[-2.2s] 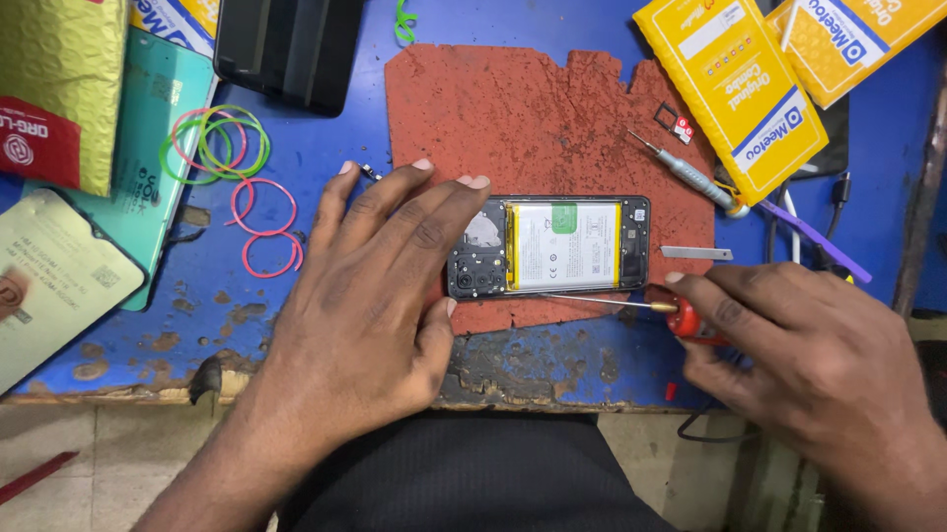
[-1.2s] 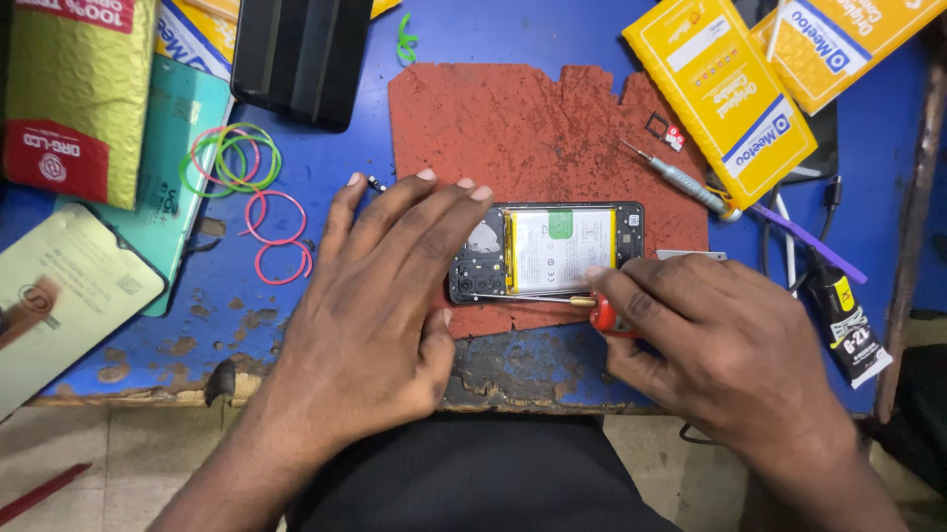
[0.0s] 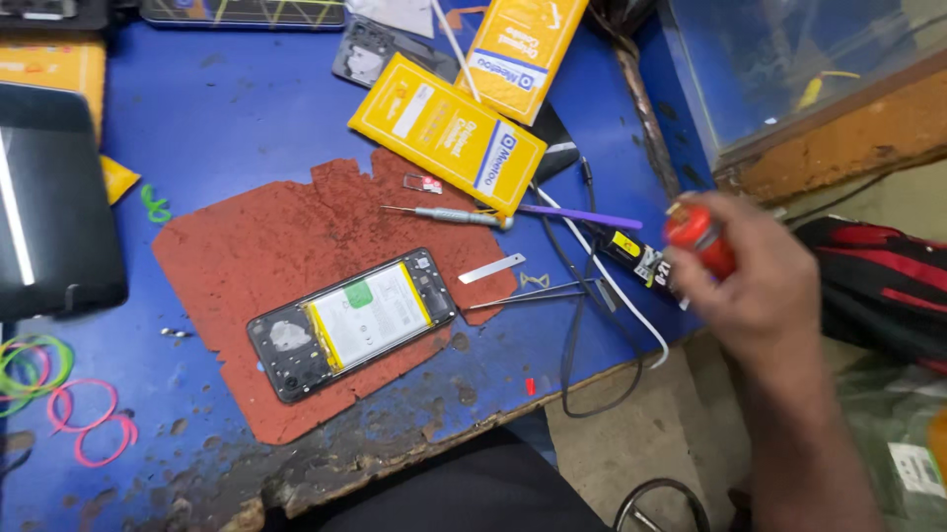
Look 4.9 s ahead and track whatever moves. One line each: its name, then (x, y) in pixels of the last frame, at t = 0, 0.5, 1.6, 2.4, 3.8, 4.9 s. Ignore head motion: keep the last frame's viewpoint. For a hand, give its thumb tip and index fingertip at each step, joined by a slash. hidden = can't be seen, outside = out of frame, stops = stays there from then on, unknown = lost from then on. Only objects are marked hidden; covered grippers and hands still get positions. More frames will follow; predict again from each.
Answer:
red rotary glue remover tool: (695, 236) (621, 159) (624, 220) (643, 155) (418, 346) (422, 351)
gray phone back cover: (382, 55) (382, 55) outside (140, 455) (220, 521) outside
left hand: (228, 470)/(219, 474) (69, 445)/(79, 400) (71, 456)/(34, 437) outside/(82, 298) (79, 470)/(229, 383) (175, 473)/(299, 440)
right hand: (678, 251)/(699, 202) (611, 157)/(640, 112) outside (623, 168)/(655, 128) (409, 361)/(390, 322) (425, 367)/(372, 337)

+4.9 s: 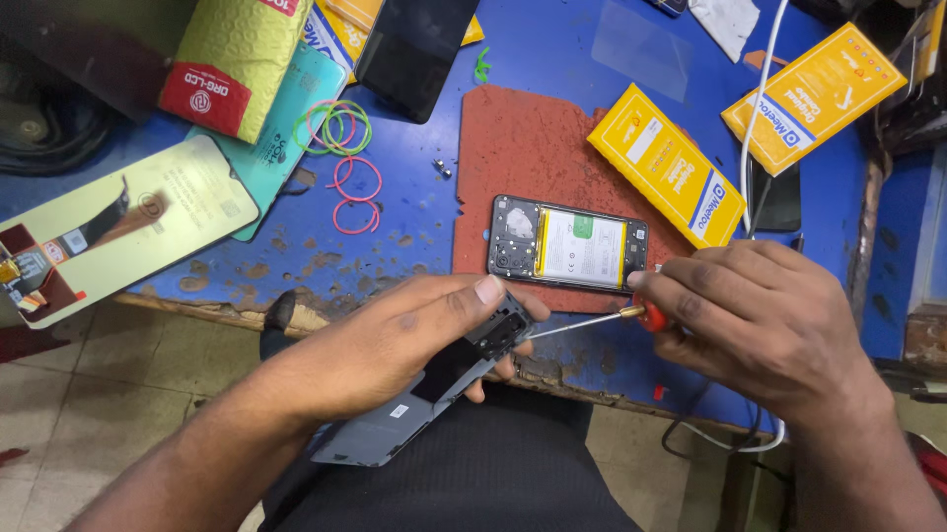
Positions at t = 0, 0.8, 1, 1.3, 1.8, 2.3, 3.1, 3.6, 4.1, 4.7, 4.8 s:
red rotary glue remover tool: (653, 315) (640, 315) (636, 313) (631, 319) (632, 318) (625, 320) (619, 325) (609, 343) (594, 363) (589, 375) (590, 375)
gray phone back cover: (429, 384) (423, 385) (430, 362) (450, 344) (453, 337) (455, 341) (454, 339) (451, 338) (439, 318) (421, 301) (417, 298)
left hand: (489, 280)/(537, 320) (479, 272)/(530, 307) (460, 245)/(523, 276) (434, 222)/(517, 236) (429, 215)/(516, 222) (428, 219)/(517, 228) (419, 215)/(516, 224) (414, 210)/(505, 217) (382, 190)/(483, 189) (336, 175)/(448, 162) (332, 172)/(443, 159)
right hand: (652, 329)/(644, 278) (643, 331)/(632, 279) (634, 337)/(638, 283) (622, 333)/(636, 282) (620, 328)/(636, 283) (615, 333)/(628, 282) (608, 341)/(625, 288) (607, 358)/(610, 310) (597, 376)/(598, 326) (594, 383)/(590, 338) (596, 381)/(591, 338)

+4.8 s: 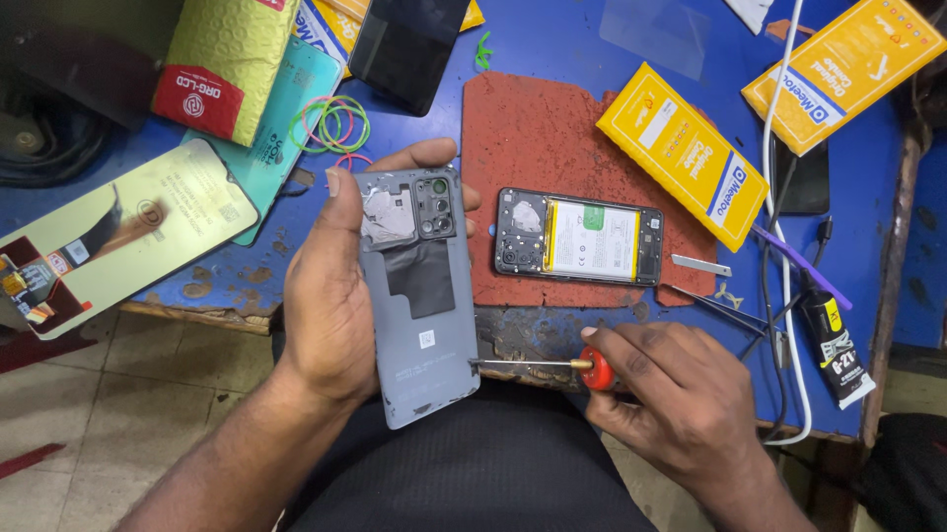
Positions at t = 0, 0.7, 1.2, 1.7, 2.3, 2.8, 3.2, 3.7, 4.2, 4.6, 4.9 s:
red rotary glue remover tool: (596, 368) (601, 365) (598, 367) (603, 367) (589, 370) (561, 352) (609, 319) (609, 327) (613, 329) (616, 331) (619, 333)
gray phone back cover: (417, 296) (411, 289) (404, 288) (404, 288) (411, 285) (453, 228) (407, 204) (410, 208) stops
left hand: (325, 168)/(441, 151) (302, 165)/(424, 142) (290, 170)/(410, 138) (285, 170)/(408, 133) (289, 177)/(407, 137) (507, 288)/(521, 197) (470, 276)/(474, 183) (471, 283)/(474, 189) (468, 287)/(478, 190) stops
right hand: (602, 374)/(597, 332) (601, 376)/(597, 327) (601, 378)/(597, 330) (605, 376)/(602, 330) (584, 391)/(588, 335) (547, 389)/(540, 320) (600, 335)/(613, 284) (600, 340)/(612, 288) (603, 346)/(614, 290) (608, 347)/(616, 292) (610, 352)/(618, 296)

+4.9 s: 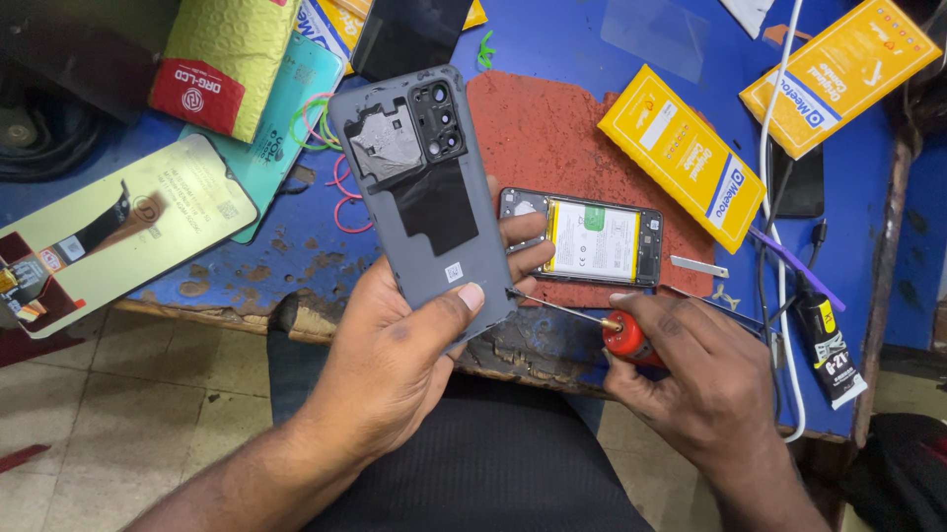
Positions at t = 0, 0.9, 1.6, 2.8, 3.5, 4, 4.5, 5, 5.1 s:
red rotary glue remover tool: (623, 334) (628, 349) (603, 399) (670, 352) (616, 319) (614, 331) (608, 337) (644, 311) (643, 309)
gray phone back cover: (425, 207) (445, 194) (540, 269) (359, 77) (416, 164) (426, 170) (417, 165) (394, 184) (396, 185)
left hand: (476, 290)/(490, 191) (471, 265)/(468, 192) (492, 345)/(482, 317) (379, 178)/(385, 115) (437, 230)/(390, 148) (443, 235)/(389, 150) (438, 222)/(381, 143) (444, 236)/(459, 160) (448, 240)/(470, 168)
right hand: (614, 353)/(623, 297) (611, 372)/(621, 311) (600, 434)/(592, 354) (630, 369)/(673, 304) (618, 333)/(622, 280) (607, 345)/(616, 286) (602, 347)/(614, 296) (633, 319)/(653, 266) (633, 318)/(653, 266)

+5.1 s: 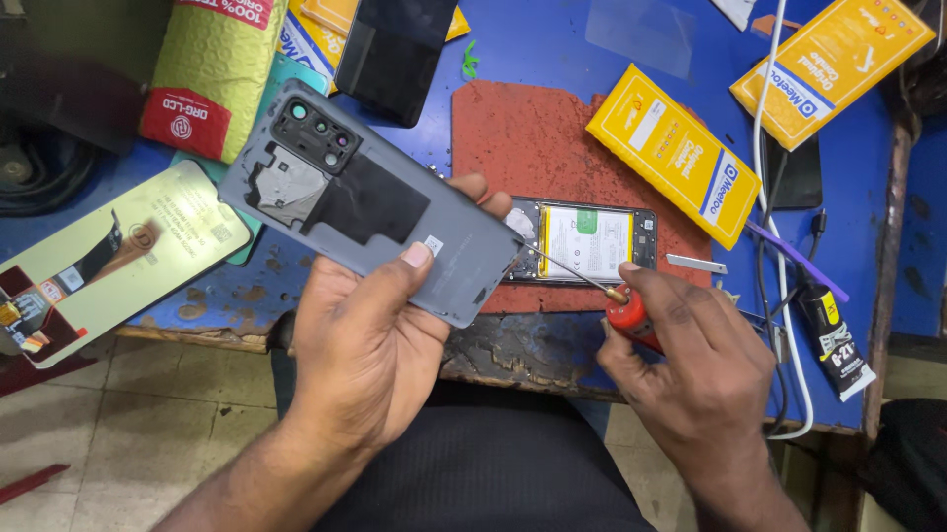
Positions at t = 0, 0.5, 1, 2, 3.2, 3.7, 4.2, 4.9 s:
red rotary glue remover tool: (629, 312) (620, 323) (622, 320) (599, 336) (564, 357) (569, 352) (577, 349) (577, 350)
gray phone back cover: (370, 201) (372, 202) (367, 201) (359, 203) (354, 207) stops
left hand: (424, 253)/(444, 181) (425, 252)/(441, 182) (424, 253)/(433, 177) (416, 252)/(421, 178) (415, 252)/(410, 175) (408, 253)/(408, 175) stops
right hand: (620, 321)/(636, 269) (609, 332)/(621, 282) (616, 330)/(625, 283) (595, 351)/(600, 295) (559, 372)/(566, 315) (561, 363)/(574, 312) (571, 360)/(582, 306) (569, 363)/(579, 311)

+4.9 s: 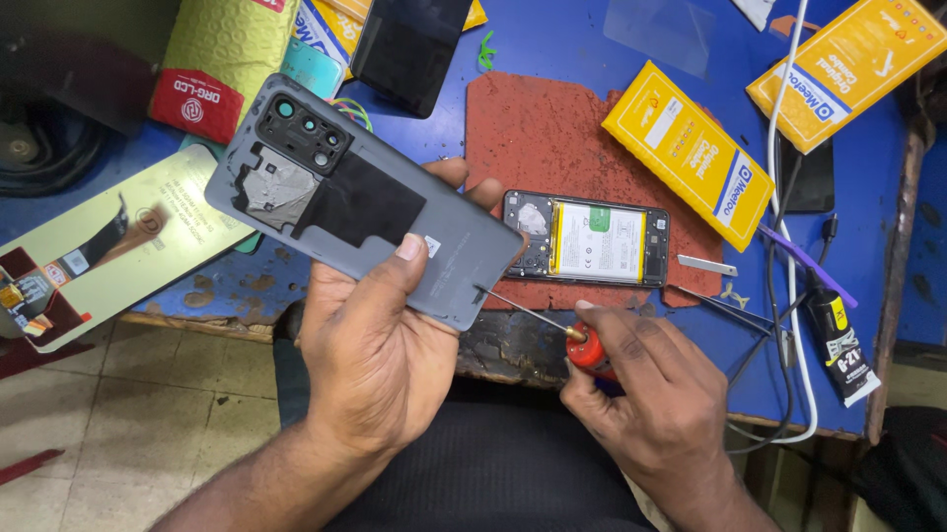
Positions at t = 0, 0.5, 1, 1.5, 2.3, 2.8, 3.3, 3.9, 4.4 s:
red rotary glue remover tool: (586, 347) (579, 353) (574, 353) (568, 352) (544, 368) (539, 369) (529, 370) (537, 374) (578, 355)
gray phone back cover: (364, 199) (363, 199) (358, 200) (354, 199) (346, 197) (355, 201) (403, 228) (389, 219) (359, 206)
right hand: (578, 360)/(591, 308) (568, 366)/(581, 310) (562, 369)/(576, 309) (556, 370)/(570, 310) (537, 390)/(541, 322) (532, 392)/(539, 326) (518, 393)/(531, 326) (528, 394)/(539, 329) (563, 374)/(579, 315)

